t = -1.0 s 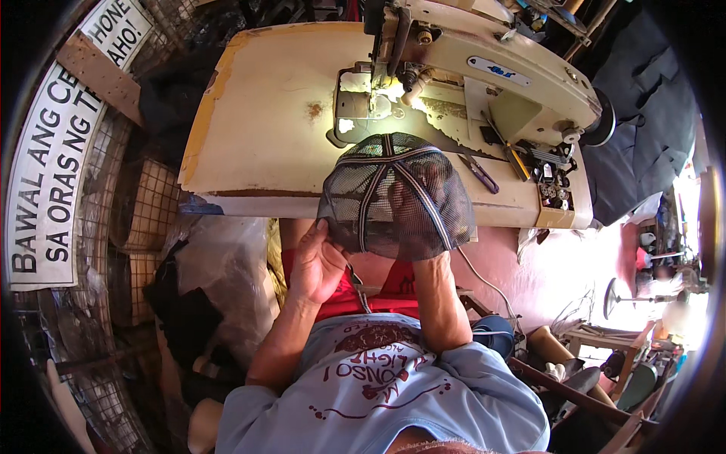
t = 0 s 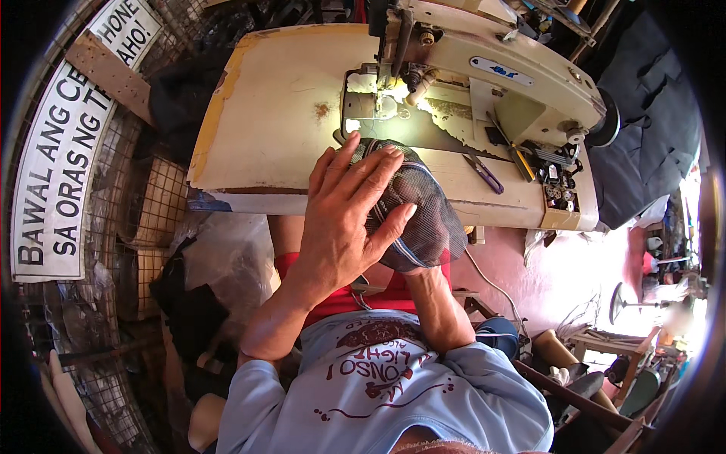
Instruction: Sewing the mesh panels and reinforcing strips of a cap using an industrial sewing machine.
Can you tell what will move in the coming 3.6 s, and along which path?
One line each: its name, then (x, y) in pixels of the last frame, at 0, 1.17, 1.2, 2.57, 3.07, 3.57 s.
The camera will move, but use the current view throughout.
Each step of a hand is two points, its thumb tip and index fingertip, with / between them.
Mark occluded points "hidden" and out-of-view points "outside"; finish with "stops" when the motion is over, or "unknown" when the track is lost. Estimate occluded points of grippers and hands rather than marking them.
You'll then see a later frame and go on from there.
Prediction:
black mesh cap crown with striped seams: (411, 204) (395, 183) (392, 182) (295, 134) (288, 136) (288, 136)
left hand: (407, 205)/(399, 152) (326, 207)/(348, 194) (324, 208)/(346, 194) (251, 173)/(250, 158) (250, 187)/(240, 166) (256, 219)/(251, 197)
right hand: (402, 204)/(385, 168) (463, 230)/(446, 200) (459, 222)/(445, 194) (347, 179)/(351, 130) unknown

